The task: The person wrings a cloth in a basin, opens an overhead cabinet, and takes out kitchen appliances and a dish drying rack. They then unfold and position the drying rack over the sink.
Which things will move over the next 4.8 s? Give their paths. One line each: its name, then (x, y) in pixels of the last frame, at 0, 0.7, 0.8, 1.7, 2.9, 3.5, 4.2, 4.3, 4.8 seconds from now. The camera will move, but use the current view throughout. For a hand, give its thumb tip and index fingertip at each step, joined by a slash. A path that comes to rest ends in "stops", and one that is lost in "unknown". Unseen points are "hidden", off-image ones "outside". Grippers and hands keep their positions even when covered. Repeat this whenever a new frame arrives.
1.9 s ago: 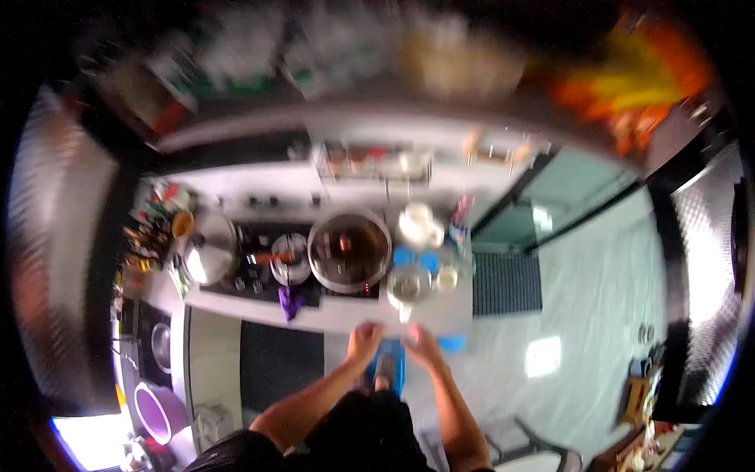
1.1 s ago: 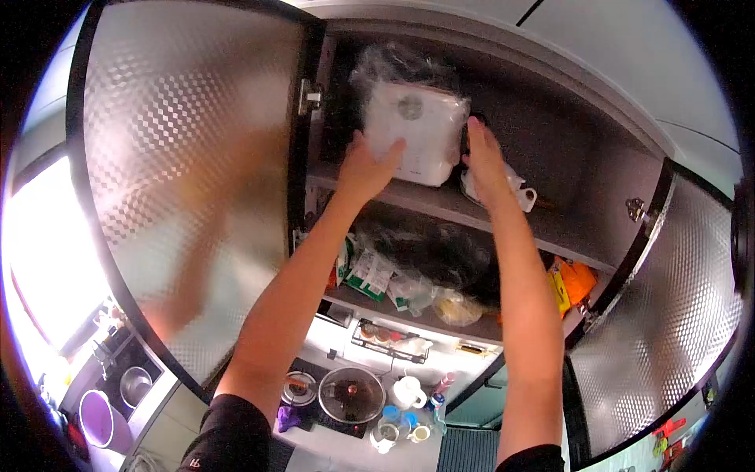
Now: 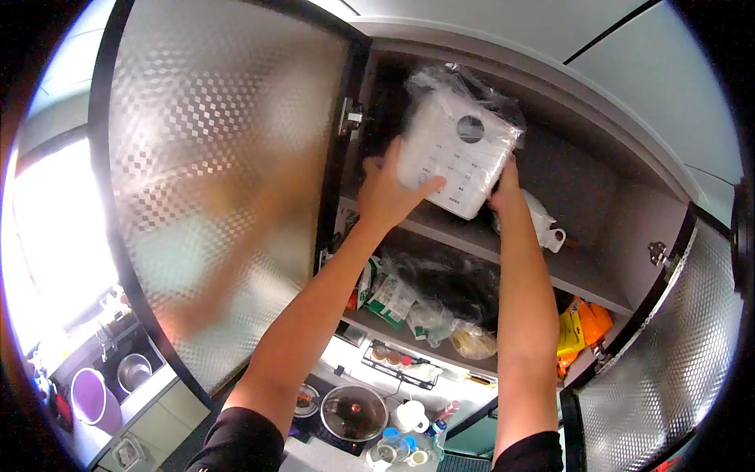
white blender base in plastic bag: (460, 147) (487, 186) (509, 208) (550, 405) (524, 256) (475, 200) (441, 182) stops
left hand: (439, 186)/(394, 143) (462, 282)/(378, 192) (469, 326)/(379, 218) (461, 465)/(457, 403) (477, 335)/(432, 249) (444, 242)/(412, 206) (407, 210)/(391, 190) stops
right hand: (508, 146)/(483, 145) (551, 169)/(524, 158) (570, 194)/(542, 181) (591, 409)/(578, 390) (609, 262)/(581, 251) (568, 170)/(540, 164) (534, 155)/(501, 169) (531, 159)/(514, 171) (475, 189)/(488, 154)

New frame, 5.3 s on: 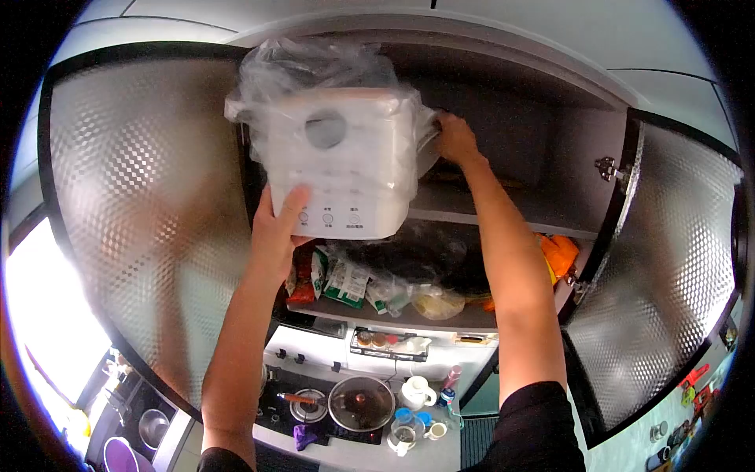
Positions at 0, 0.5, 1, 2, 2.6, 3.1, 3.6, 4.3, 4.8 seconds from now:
white blender base in plastic bag: (336, 156) (345, 156) (361, 141) (370, 129) (366, 137) stops
white blender lid: (427, 142) (442, 142) (447, 141) (467, 150) (474, 152) (473, 152) (475, 151) (505, 124) (536, 146)
left hand: (300, 186)/(295, 179) (289, 179)/(302, 177) (305, 155)/(321, 162) (314, 131)/(327, 140) (313, 142)/(326, 144) (353, 157)/(347, 132) (449, 135)/(444, 136) (445, 154)/(440, 152) (463, 228)/(468, 214)
right hand: (436, 136)/(432, 118) (449, 137)/(441, 125) (456, 128)/(449, 117) (474, 125)/(464, 122) (489, 132)/(478, 121) (486, 134)/(477, 120) (484, 131)/(477, 119) (521, 91)/(507, 88) (576, 119)/(557, 107)

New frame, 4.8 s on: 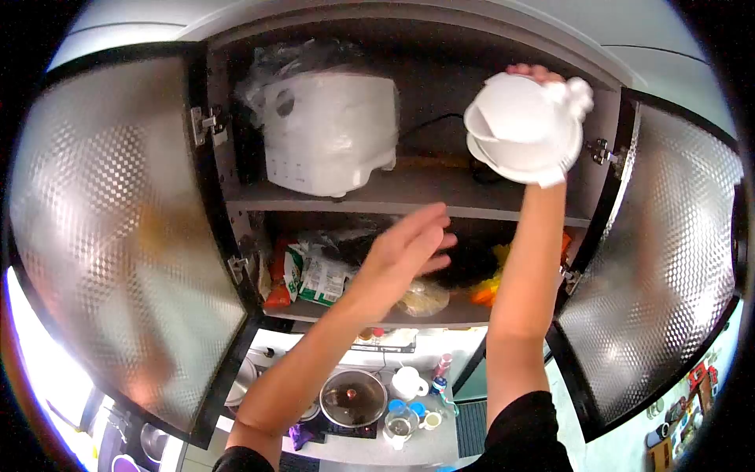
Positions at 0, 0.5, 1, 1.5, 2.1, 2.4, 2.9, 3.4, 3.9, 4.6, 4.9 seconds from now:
white blender lid: (525, 127) (470, 423) (416, 438) (420, 471) (426, 444) stops
left hand: (440, 229)/(447, 209) (425, 416)/(459, 408) (403, 434)/(401, 422) (395, 467)/(384, 453) outside outside outside (349, 407)/(341, 385) (305, 177)/(245, 153) (305, 149)/(278, 137) (294, 142)/(271, 144)
right hand: (571, 97)/(549, 84) (493, 429)/(494, 414) (440, 444)/(447, 431) outside (427, 447)/(433, 453) (425, 448)/(430, 451) (424, 446)/(430, 451) (440, 420)/(437, 419) (491, 146)/(507, 134) (474, 103)/(471, 97) (409, 108)/(404, 112)

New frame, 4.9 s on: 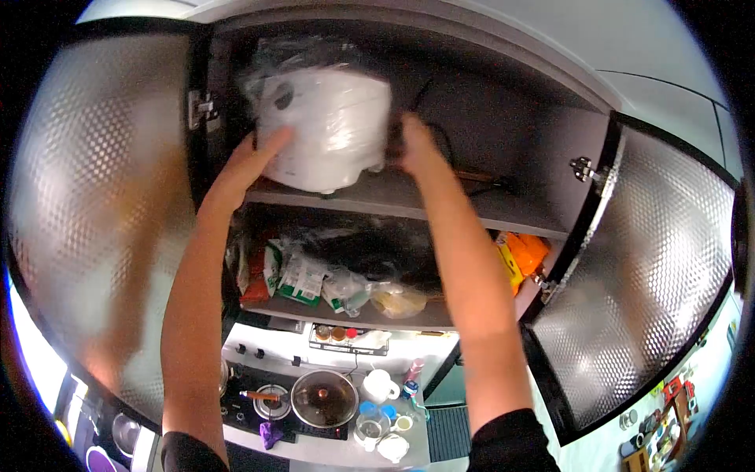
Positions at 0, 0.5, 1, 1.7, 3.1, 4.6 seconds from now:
white blender base in plastic bag: (323, 125) (324, 126) (416, 169) (539, 433) outside outside
left hand: (288, 136)/(263, 135) (289, 138)/(261, 123) (356, 316)/(280, 200) outside/(367, 435) outside/(400, 466) outside
right hand: (401, 113)/(395, 117) (400, 113)/(383, 117) (504, 143)/(477, 135) unknown

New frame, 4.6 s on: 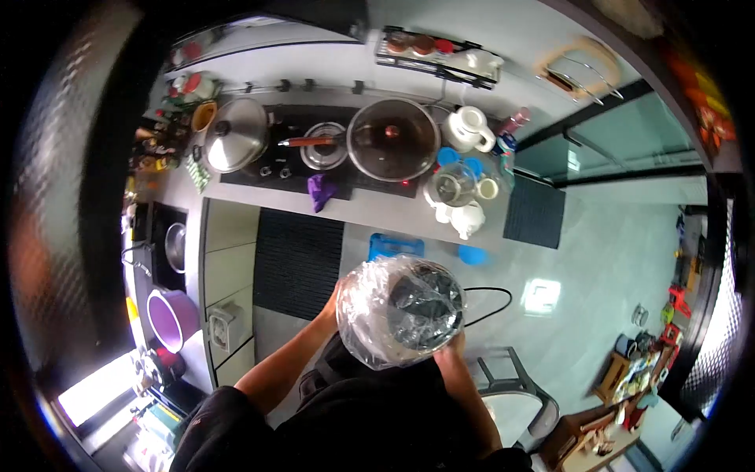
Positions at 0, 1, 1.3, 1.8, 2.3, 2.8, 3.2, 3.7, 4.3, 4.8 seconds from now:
white blender base in plastic bag: (399, 312) (438, 304) (424, 297) (385, 311) (384, 318) (381, 320) stops
white blender lid: (467, 218) (467, 218) (467, 218) (467, 218) (467, 218) (467, 218) (467, 218) (465, 227) (472, 190) (456, 184)
left hand: (368, 291)/(377, 278) (424, 262)/(429, 267) (413, 261)/(418, 269) (402, 262)/(399, 268) (399, 264)/(388, 275) (384, 267)/(379, 277) (377, 273)/(374, 281) stops
right hand: (456, 311)/(444, 303) (492, 307)/(481, 299) (477, 300)/(468, 294) (438, 336)/(437, 329) (450, 338)/(446, 331) (452, 320)/(450, 320) (463, 281)/(470, 278) (467, 240)/(471, 243) (473, 214)/(479, 216) (456, 206)/(465, 206)

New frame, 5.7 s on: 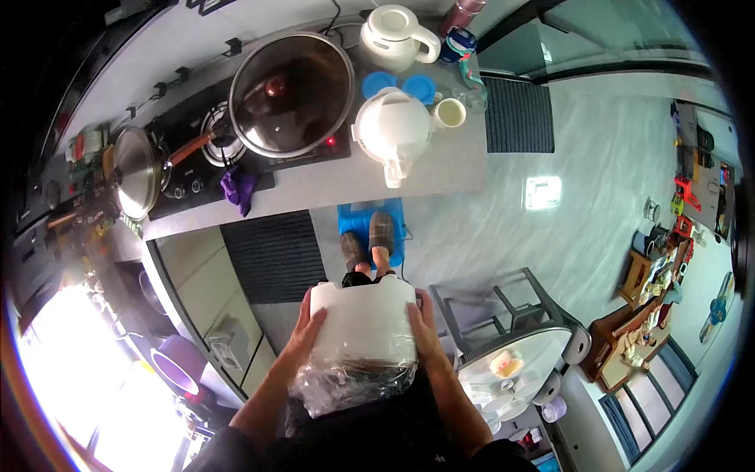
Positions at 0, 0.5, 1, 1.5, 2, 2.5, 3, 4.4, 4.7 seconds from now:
white blender base in plastic bag: (360, 342) (418, 307) (466, 199) (468, 179) (471, 169) (469, 162) (461, 165) (461, 165) hidden
left hand: (322, 309)/(315, 289) (382, 277)/(376, 268) (428, 172)/(434, 177) (425, 151)/(436, 157) (427, 149)/(445, 155) (426, 144)/(439, 146) (399, 219)/(412, 224) unknown
right hand: (408, 305)/(412, 292) (471, 274)/(467, 266) (504, 167)/(491, 169) (497, 144)/(485, 148) (502, 143)/(489, 144) (502, 141)/(486, 142) (520, 184)/(505, 182) unknown

